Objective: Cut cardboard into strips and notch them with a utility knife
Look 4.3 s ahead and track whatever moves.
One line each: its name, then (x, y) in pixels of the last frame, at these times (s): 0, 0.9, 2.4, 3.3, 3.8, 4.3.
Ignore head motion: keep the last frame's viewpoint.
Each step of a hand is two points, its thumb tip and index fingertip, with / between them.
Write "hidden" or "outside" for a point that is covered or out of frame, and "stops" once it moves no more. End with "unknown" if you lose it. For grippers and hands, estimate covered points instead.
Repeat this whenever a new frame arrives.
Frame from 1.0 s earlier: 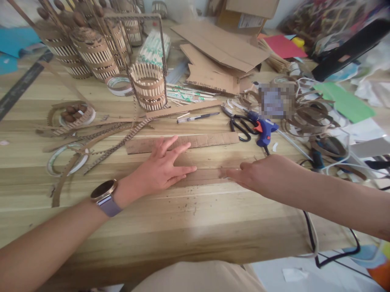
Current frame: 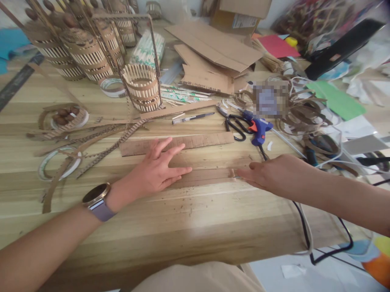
yellow and black utility knife: (239, 178) (254, 178) (194, 179) (232, 178) (244, 178) (248, 177)
left hand: (176, 173)/(190, 172) (178, 173)/(190, 171) (179, 170)/(186, 159) (178, 172)/(190, 172) stops
right hand: (261, 172)/(233, 171) (263, 174)/(253, 172) (215, 176)/(205, 178) (246, 171)/(231, 171) (245, 177)/(244, 175) (248, 177)/(244, 173)

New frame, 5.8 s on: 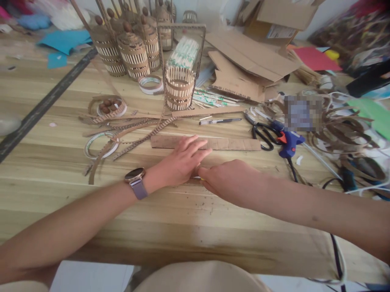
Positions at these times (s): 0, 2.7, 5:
left hand: (199, 162)/(210, 152) (197, 165)/(204, 169) (196, 159)/(202, 158)

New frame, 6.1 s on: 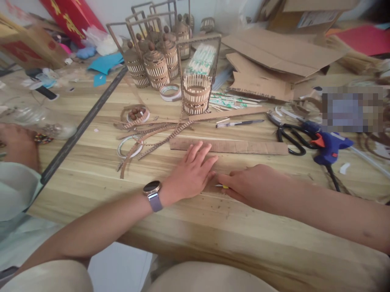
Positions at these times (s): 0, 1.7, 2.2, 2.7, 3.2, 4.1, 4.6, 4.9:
yellow and black utility knife: (224, 187) hidden (218, 187) (220, 186) (227, 187) (269, 191) (227, 187) (224, 187)
left hand: (213, 172)/(214, 159) (211, 174)/(216, 160) (211, 176)/(211, 175) stops

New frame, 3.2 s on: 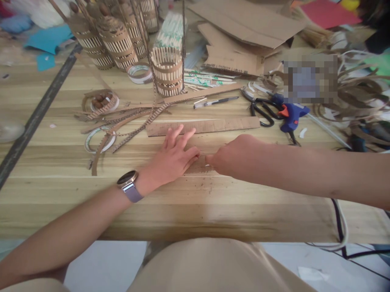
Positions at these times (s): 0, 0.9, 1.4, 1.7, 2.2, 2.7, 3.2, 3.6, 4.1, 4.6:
yellow and black utility knife: (209, 165) (247, 162) (209, 165) (207, 166) (213, 165) (276, 158) (287, 156) (262, 184) (240, 159) (217, 173)
scored cardboard strip with printed back: (195, 165) (196, 164) (197, 165) (195, 167) (196, 166) (199, 163) (214, 169) (187, 153) (188, 179) (185, 176)
left hand: (195, 157)/(194, 156) (193, 156)/(194, 156) (194, 156)/(192, 156) (194, 156)/(192, 156) (194, 156)/(192, 157) (193, 156)/(191, 157) (199, 170)/(191, 173) (213, 171)/(207, 178) (189, 170)/(192, 170) (196, 163)/(194, 143)
right hand: (239, 159)/(226, 167) (253, 161)/(244, 160) (214, 165)/(211, 164) (216, 164)/(213, 165) (238, 161)/(225, 165) (272, 159)/(260, 153) (274, 158)/(267, 154) (235, 190)/(232, 183) (227, 169)/(229, 159) (227, 175)/(223, 175)

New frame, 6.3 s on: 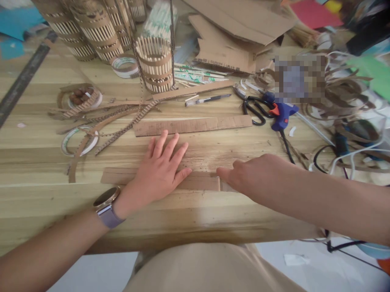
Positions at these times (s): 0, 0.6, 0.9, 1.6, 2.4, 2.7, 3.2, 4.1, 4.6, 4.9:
yellow and black utility knife: hidden (243, 179) (271, 178) (206, 176) (204, 176) (211, 176) (228, 178) (207, 177) (181, 175) (191, 175)
right hand: (251, 182)/(226, 177) (286, 186)/(246, 176) (281, 180)/(272, 182) (227, 175)/(216, 176) (229, 179)/(215, 177) (240, 181)/(221, 176) (259, 177)/(239, 177) (214, 177)/(213, 177) (204, 174)/(192, 174) (222, 175)/(206, 175)

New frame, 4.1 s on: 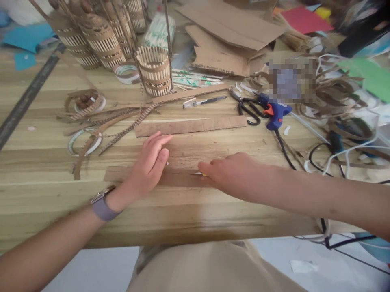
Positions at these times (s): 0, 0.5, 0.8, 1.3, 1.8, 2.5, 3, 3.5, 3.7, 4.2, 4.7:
yellow and black utility knife: (204, 174) (179, 172) (188, 172) (233, 173) (194, 172) (189, 173) (220, 174) (256, 175) (260, 162) (267, 158) (267, 158)
scored cardboard strip with printed back: (172, 177) (168, 175) (169, 176) (172, 177) (172, 177) (172, 178) (172, 178) (173, 178) (174, 177) (176, 179) (181, 187)
left hand: (167, 150)/(174, 138) (166, 149)/(173, 139) (167, 150)/(173, 140) (169, 152)/(175, 141) (177, 166)/(178, 170) (177, 168)/(179, 172) (177, 168)/(178, 173) (178, 168)/(178, 173) (177, 166)/(179, 167) (164, 175)/(160, 176) (160, 194)/(163, 194)
right hand: (211, 175)/(211, 175) (201, 172)/(190, 172) (219, 172)/(204, 173) (240, 173)/(237, 175) (216, 173)/(206, 172) (220, 175)/(204, 175) (251, 177)/(231, 175) (266, 174)/(260, 174) (255, 163)/(257, 161) (206, 177)/(207, 173) (217, 188)/(215, 189)

